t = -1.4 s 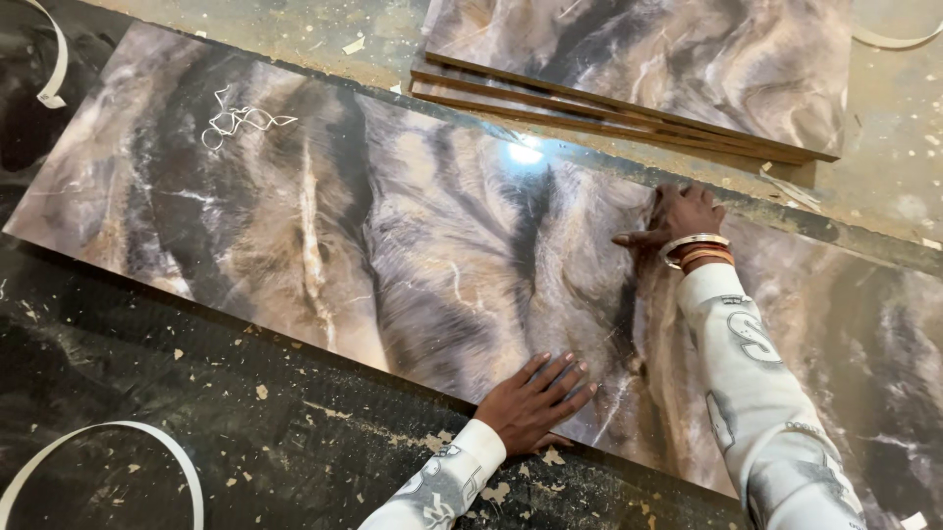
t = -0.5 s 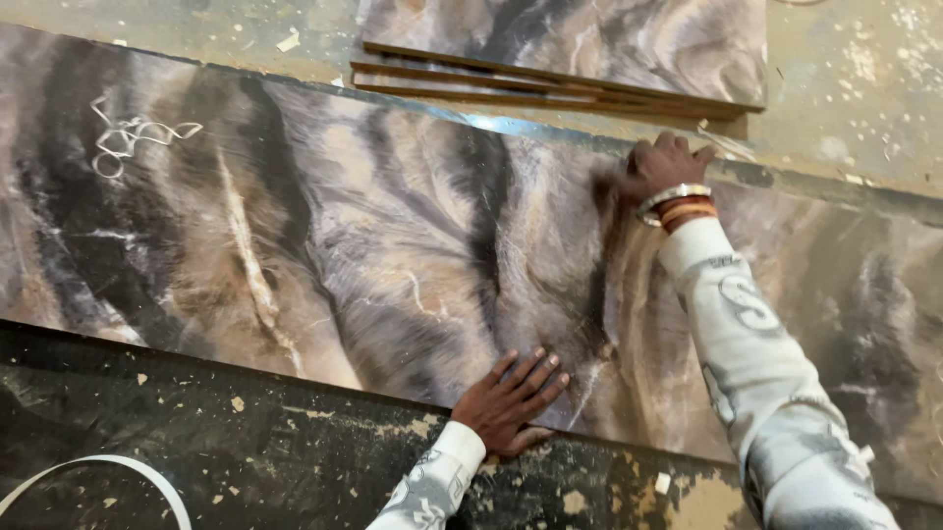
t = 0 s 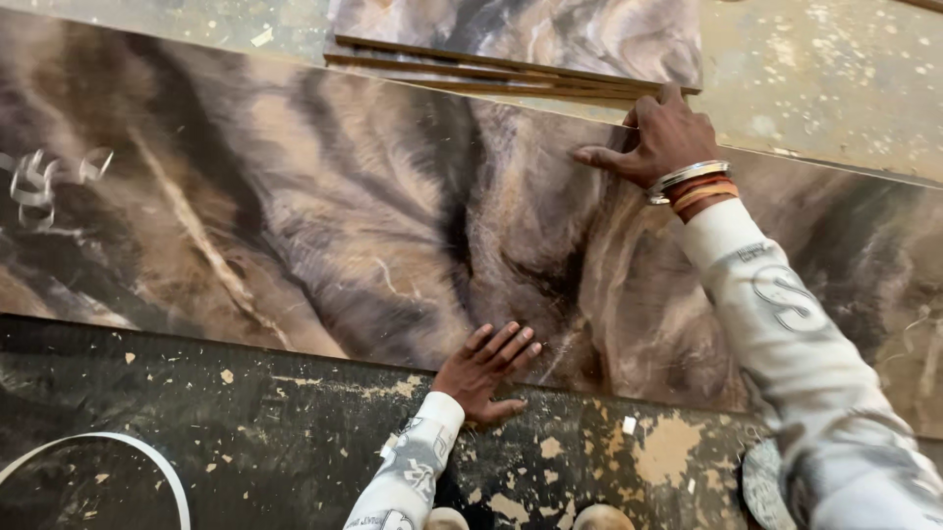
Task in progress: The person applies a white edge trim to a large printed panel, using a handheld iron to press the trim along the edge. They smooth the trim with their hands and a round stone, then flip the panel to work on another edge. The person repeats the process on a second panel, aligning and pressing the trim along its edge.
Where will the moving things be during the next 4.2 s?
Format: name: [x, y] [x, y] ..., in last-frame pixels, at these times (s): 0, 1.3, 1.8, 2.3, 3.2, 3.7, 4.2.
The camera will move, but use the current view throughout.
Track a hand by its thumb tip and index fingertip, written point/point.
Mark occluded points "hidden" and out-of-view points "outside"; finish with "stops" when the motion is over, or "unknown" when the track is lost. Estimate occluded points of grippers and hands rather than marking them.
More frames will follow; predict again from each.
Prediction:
long marble-print panel: [501, 243] [683, 462] [416, 424] [365, 369] [430, 394] [420, 378] [428, 388]
left hand: [532, 407]/[542, 340] [441, 447]/[380, 402] [462, 417]/[366, 365] [285, 362]/[191, 289] [482, 413]/[387, 326] [448, 398]/[326, 357] [366, 375]/[240, 337]
right hand: [582, 162]/[645, 136] [673, 448]/[769, 411] unknown

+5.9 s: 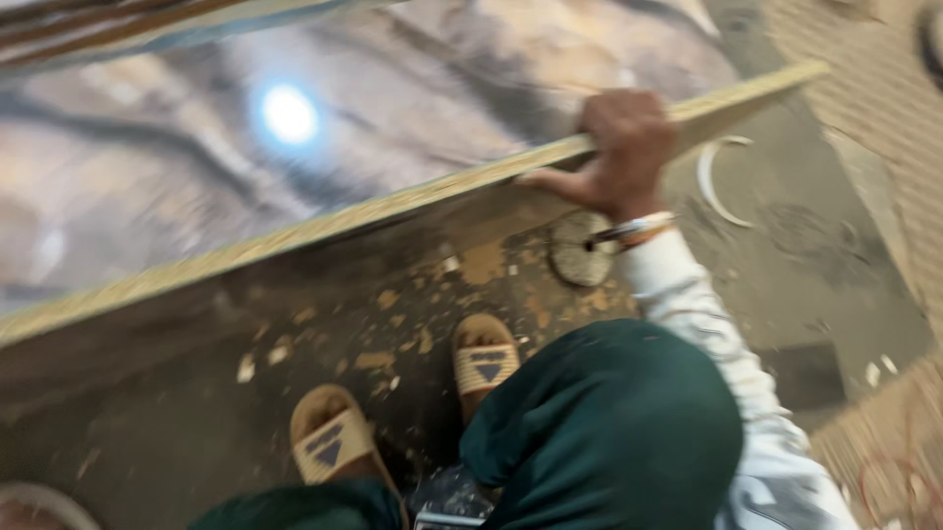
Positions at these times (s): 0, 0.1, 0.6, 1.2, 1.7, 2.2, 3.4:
long marble-print panel: [354, 250] [352, 257] [333, 258] [206, 247] [164, 278] [282, 242] [351, 231]
white edge trim strip: outside outside outside outside hidden outside [313, 208]
left hand: [91, 445]/[47, 451] [95, 461]/[53, 466] [157, 515]/outside [92, 486]/[16, 520] [60, 457]/[56, 440] outside unknown
right hand: [522, 178]/[593, 145] [525, 173]/[597, 142] [509, 205]/[531, 153] [364, 198]/[324, 143] [251, 314]/[130, 217] [292, 235]/[296, 204] [597, 138]/[596, 96]

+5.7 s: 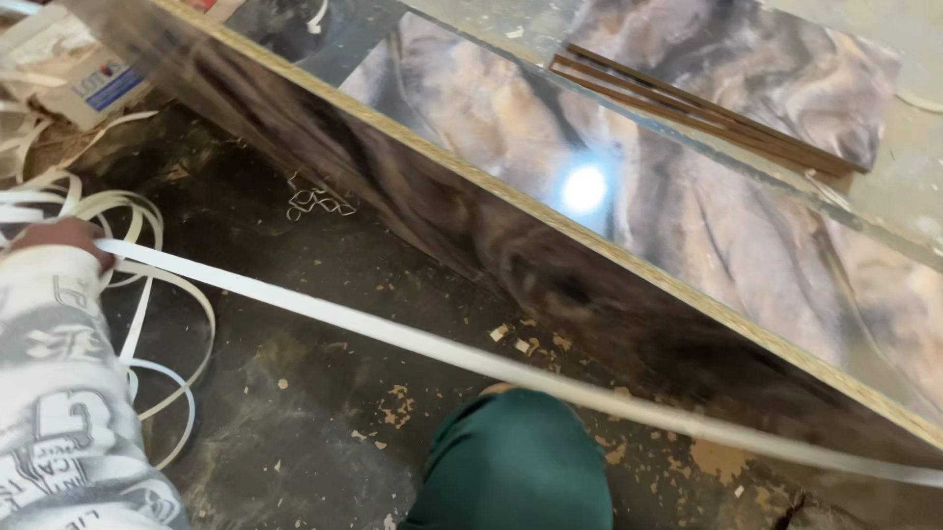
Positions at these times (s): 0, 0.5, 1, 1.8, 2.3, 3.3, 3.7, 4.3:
long marble-print panel: [545, 265] [545, 265] [545, 265] [739, 378] [673, 367] [731, 373] [743, 383] [724, 378]
white edge trim strip: [427, 346] [707, 125] outside outside outside outside outside outside

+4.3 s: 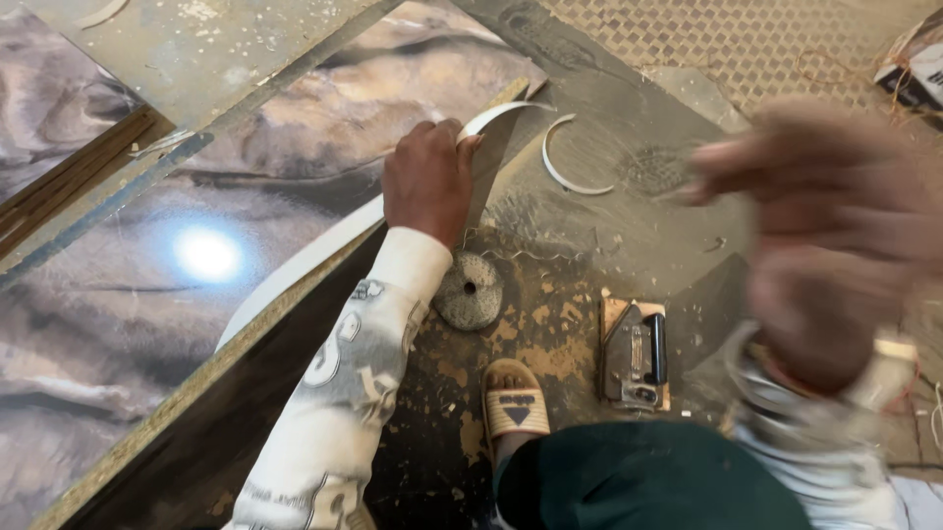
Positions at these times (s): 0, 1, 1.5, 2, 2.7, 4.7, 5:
long marble-print panel: [280, 339] [263, 376] [280, 357] [308, 300] [302, 318] [302, 353] [298, 354]
white edge trim strip: [339, 236] [337, 237] [347, 237] [353, 229] [352, 233] [336, 262] [324, 269]
metal iron with black handle: [634, 358] [634, 358] [634, 358] [634, 358] [635, 360] [519, 85] [487, 105]
left hand: [475, 138]/[460, 140] [462, 127]/[440, 118] [467, 147]/[446, 157] [468, 150]/[458, 128] [472, 149]/[457, 131] [460, 178]/[428, 168] [446, 191]/[412, 182]
right hand: [773, 241]/[764, 151] [549, 133]/[581, 138] [537, 90]/[552, 80] [611, 160]/[633, 113] [657, 327]/[641, 339] [532, 22]/[545, 36] [484, 28]/[498, 58]

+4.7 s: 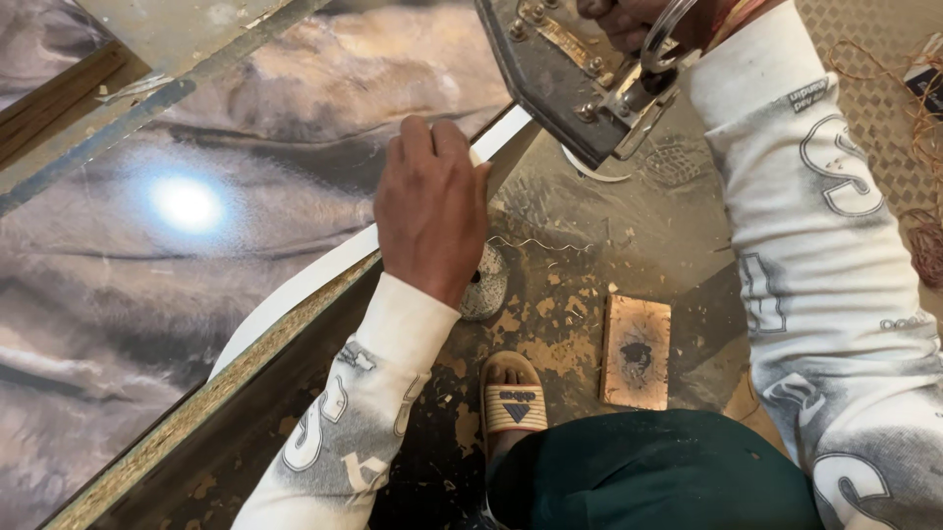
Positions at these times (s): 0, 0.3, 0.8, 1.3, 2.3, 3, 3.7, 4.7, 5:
long marble-print panel: [302, 346] [298, 351] [259, 391] [209, 437] [111, 500] outside outside [145, 478] [282, 379]
white edge trim strip: [346, 255] [334, 263] [284, 302] [217, 331] [122, 449] [36, 481] [13, 490] [308, 321] [317, 317]
metal iron with black handle: [578, 71] [543, 94] [494, 136] [453, 197] [310, 290] [230, 368] [163, 418] [386, 254] [474, 181]
left hand: [490, 168]/[456, 155] [475, 183]/[439, 171] [445, 214]/[401, 208] [405, 259]/[361, 244] [322, 333]/[283, 326] [275, 381]/[232, 366] [262, 397]/[203, 388] [301, 353]/[263, 343] [289, 367]/[255, 352]
right hand: outside/[603, 7] outside/[548, 31] [467, 1]/[484, 58] [424, 56]/[441, 112] [335, 127]/[366, 174] [246, 187]/[293, 226] [182, 239]/[234, 275] [355, 122]/[387, 137] [443, 50]/[461, 76]

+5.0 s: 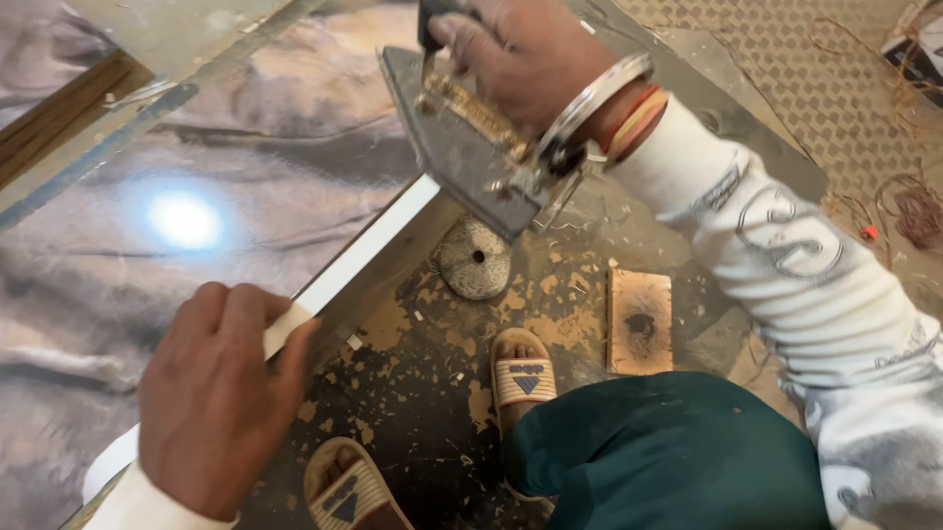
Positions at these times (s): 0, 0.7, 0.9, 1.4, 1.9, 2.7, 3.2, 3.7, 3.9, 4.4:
long marble-print panel: [302, 339] [320, 319] [309, 321] [278, 348] [140, 462] [99, 499] [270, 351] [333, 314] [365, 274] [365, 259]
white edge trim strip: [332, 280] [350, 256] [345, 263] [318, 287] [291, 304] [277, 315] [325, 273] [358, 239] [379, 205] [371, 182]
metal iron with black handle: [474, 130] [579, 52] [599, 32] [523, 82] [360, 233] [353, 235] [537, 70] [645, 219] [671, 254] [653, 331]
left hand: [308, 327]/[275, 314] [298, 330]/[264, 314] [305, 328]/[267, 315] [317, 317]/[276, 308] [309, 318]/[262, 303] [301, 343]/[249, 310] [304, 320]/[271, 312] [289, 328]/[258, 315] [279, 315]/[255, 306] [265, 302]/[245, 293]
right hand: [437, 15]/[454, 44] outside/[600, 16] outside/[589, 13] outside/[521, 27] [291, 149]/[334, 182] [271, 163]/[324, 178] outside/[535, 36] unknown

